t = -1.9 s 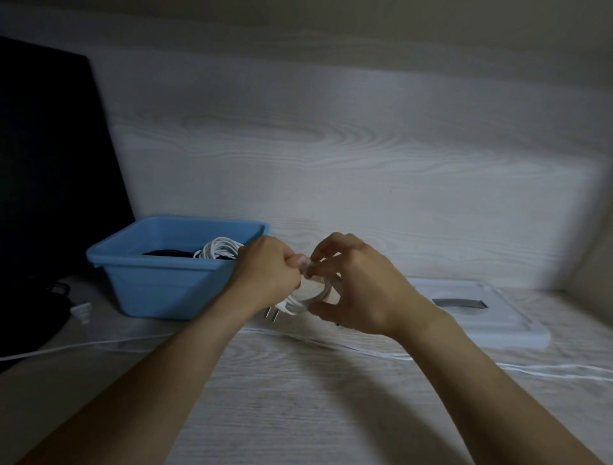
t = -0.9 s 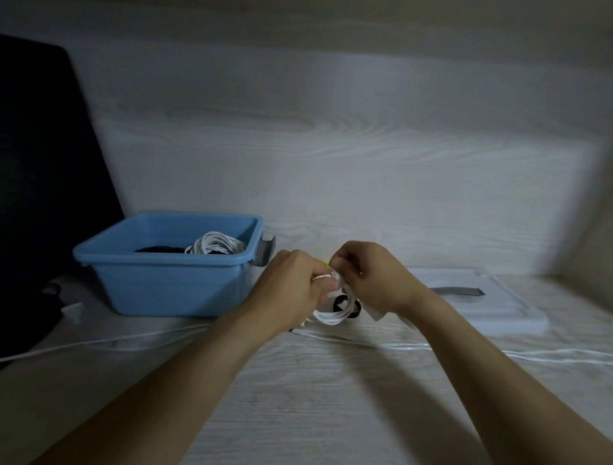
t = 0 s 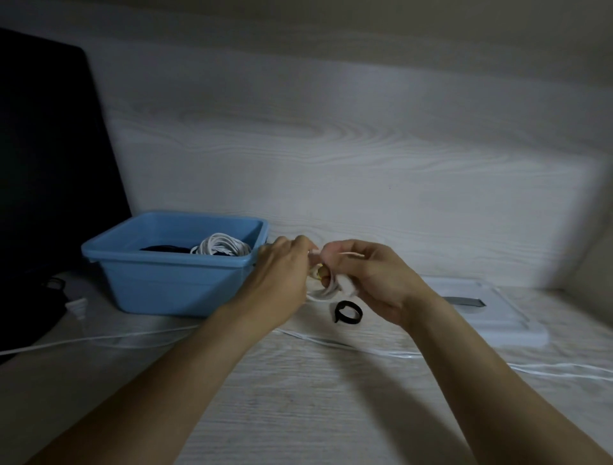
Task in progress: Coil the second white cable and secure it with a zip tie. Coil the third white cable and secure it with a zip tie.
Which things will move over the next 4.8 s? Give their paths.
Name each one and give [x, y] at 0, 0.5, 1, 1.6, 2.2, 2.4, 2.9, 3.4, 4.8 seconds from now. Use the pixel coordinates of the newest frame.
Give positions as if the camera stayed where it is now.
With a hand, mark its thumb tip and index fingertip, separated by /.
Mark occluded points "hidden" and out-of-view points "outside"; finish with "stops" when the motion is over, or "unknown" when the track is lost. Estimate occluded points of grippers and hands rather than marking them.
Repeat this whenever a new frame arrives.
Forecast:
white power cable: [326, 279] [323, 280] [304, 237] [185, 203] [176, 194] [198, 241] [190, 241] [182, 240] [182, 240]
white power cable: [340, 345] [340, 345] [340, 345] [340, 345] [340, 345] [340, 345] [340, 345] [274, 333] [271, 309]
left hand: [310, 255]/[314, 250] [325, 251]/[333, 285] [286, 208]/[291, 243] [206, 215]/[190, 217] [167, 205]/[177, 191] [193, 229]/[178, 250] [231, 234]/[259, 235] [253, 337]/[258, 334] [248, 305]/[241, 317]
right hand: [321, 258]/[320, 260] [322, 261]/[326, 251] [330, 234]/[341, 209] [310, 288]/[310, 268] [303, 314]/[305, 304] [303, 319]/[304, 310] [293, 342]/[295, 337] [291, 323]/[300, 324] [323, 285]/[330, 256]

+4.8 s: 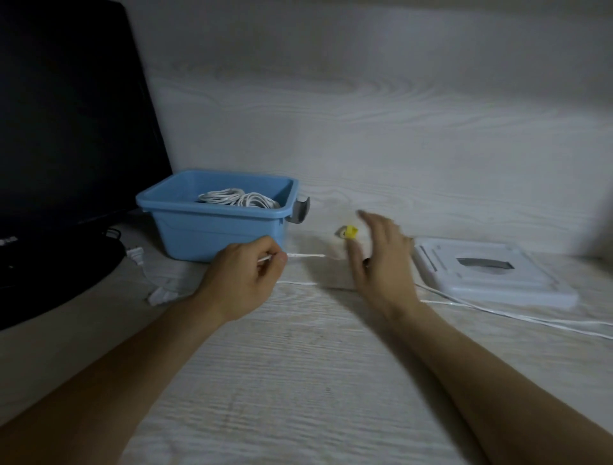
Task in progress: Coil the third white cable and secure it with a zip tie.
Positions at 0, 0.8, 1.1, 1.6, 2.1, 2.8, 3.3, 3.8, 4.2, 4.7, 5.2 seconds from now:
white power cable: [305, 256] [321, 241] [351, 184] [362, 122] [327, 185] [367, 162] [323, 152] [305, 178] [336, 211] [334, 190] [352, 194]
left hand: [284, 251]/[278, 263] [281, 246]/[257, 275] [297, 219]/[304, 230] [314, 101]/[326, 98] [321, 135]/[317, 108] [364, 161]/[360, 174] [303, 141]/[296, 145] [296, 133]/[308, 127] [347, 195]/[352, 200] [342, 183]/[347, 175] [359, 183]/[346, 198]
right hand: [352, 239]/[360, 212] [356, 223]/[400, 234] [395, 189]/[396, 205] [384, 181]/[375, 176] [338, 191]/[321, 186] [387, 151]/[385, 165] [380, 157]/[368, 179] [347, 216]/[324, 214] [352, 192]/[348, 190] [352, 219]/[341, 218] [369, 172]/[361, 175]

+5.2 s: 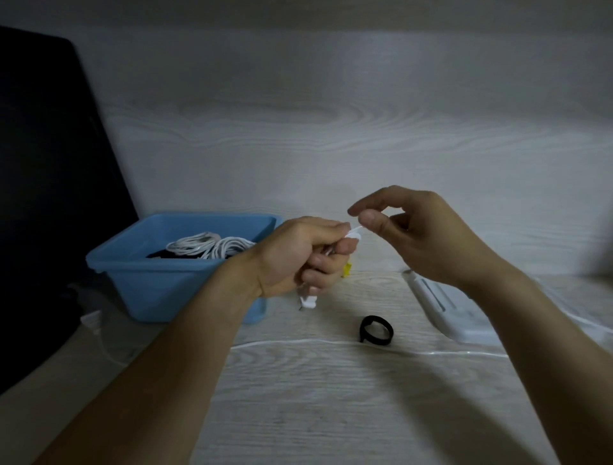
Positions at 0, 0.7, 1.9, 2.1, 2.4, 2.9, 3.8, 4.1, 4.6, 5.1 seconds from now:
white power cable: [344, 240] [328, 238] [333, 256] [342, 245] [291, 211] [276, 215] [342, 252] [332, 227] [273, 206] [305, 229]
left hand: [350, 227]/[337, 248] [313, 203]/[298, 220] [345, 232]/[352, 275] [335, 202]/[325, 232] [265, 186]/[266, 193] [255, 180]/[255, 181] [346, 222]/[332, 254] [314, 193]/[297, 217] [225, 187]/[240, 193] [316, 209]/[329, 211]
right hand: [361, 214]/[352, 217] [349, 211]/[352, 239] [356, 235]/[387, 230] [364, 214]/[381, 235] [380, 212]/[383, 222] [327, 297]/[315, 288] [363, 216]/[366, 222] [359, 213]/[353, 223] [348, 254]/[347, 257] [338, 247]/[326, 250]

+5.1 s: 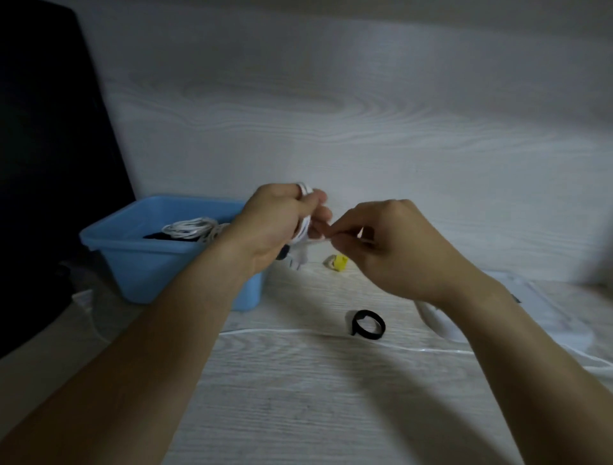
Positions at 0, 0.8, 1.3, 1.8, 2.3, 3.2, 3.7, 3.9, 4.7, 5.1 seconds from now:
white power cable: [304, 218] [314, 211] [269, 198] [318, 207] [321, 284] [345, 278] [331, 245] [297, 211] [285, 175] [335, 251]
left hand: [316, 198]/[329, 201] [300, 176]/[278, 192] [224, 154]/[252, 167] [328, 207]/[343, 204] [366, 220]/[352, 287] [348, 229]/[343, 261] [326, 201]/[309, 223] [275, 182]/[262, 195] [290, 160]/[301, 164] [353, 202]/[356, 257]
right hand: [337, 237]/[324, 239] [371, 201]/[372, 221] [324, 260]/[312, 257] [335, 244]/[318, 242] [333, 259]/[342, 232] [348, 235]/[349, 240] [354, 224]/[360, 232] [376, 212]/[378, 222] [315, 245]/[312, 253] [335, 232]/[357, 222]

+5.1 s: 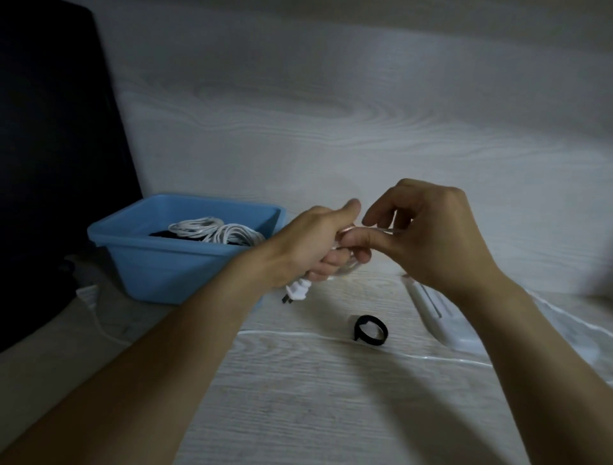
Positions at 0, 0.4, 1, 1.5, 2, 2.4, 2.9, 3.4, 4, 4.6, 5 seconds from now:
white power cable: [341, 255] [340, 261] [291, 197] [314, 212] [342, 279] [316, 214] [260, 196] [268, 196] [322, 247] [322, 203] [313, 198]
left hand: [360, 206]/[362, 262] [351, 211]/[325, 243] [251, 148]/[286, 164] [324, 175]/[328, 192] [368, 226]/[356, 276] [303, 168]/[289, 194] [233, 181]/[236, 175] [252, 159]/[263, 165] [338, 217]/[342, 257] [313, 155]/[297, 187] [281, 170]/[279, 182]
right hand: [342, 236]/[364, 226] [357, 231]/[353, 235] [347, 249]/[334, 245] [325, 259]/[322, 268] [349, 257]/[373, 248] [372, 210]/[364, 224] [330, 250]/[336, 265] [299, 283]/[294, 295] [345, 220]/[349, 234] [368, 195]/[356, 213] [363, 224]/[342, 221]

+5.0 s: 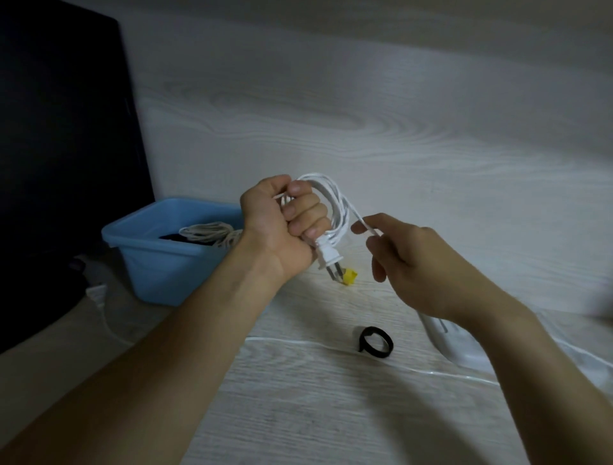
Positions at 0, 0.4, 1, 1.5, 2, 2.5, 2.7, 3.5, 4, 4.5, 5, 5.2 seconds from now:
white power cable: [325, 208] [288, 199] [344, 232] [357, 259] [357, 247] [374, 254] [356, 248] [303, 208] [353, 236] [331, 236] [305, 202] [303, 202]
left hand: [295, 180]/[292, 192] [265, 172]/[272, 170] [358, 240]/[351, 252] [367, 210]/[335, 240] [354, 189]/[356, 229] [364, 211]/[365, 232] [350, 202]/[336, 222] [297, 174]/[310, 178] [362, 236]/[350, 261] [336, 186]/[312, 224] [257, 154]/[294, 177] [281, 167]/[304, 171]
right hand: [373, 235]/[352, 232] [368, 255]/[350, 249] [347, 264]/[350, 275] [370, 213]/[374, 252] [371, 212]/[341, 231] [372, 204]/[349, 235] [369, 211]/[353, 231] [341, 285]/[329, 291] [336, 266]/[361, 277] [367, 225]/[372, 258] [348, 243]/[337, 260] [331, 272]/[347, 296]

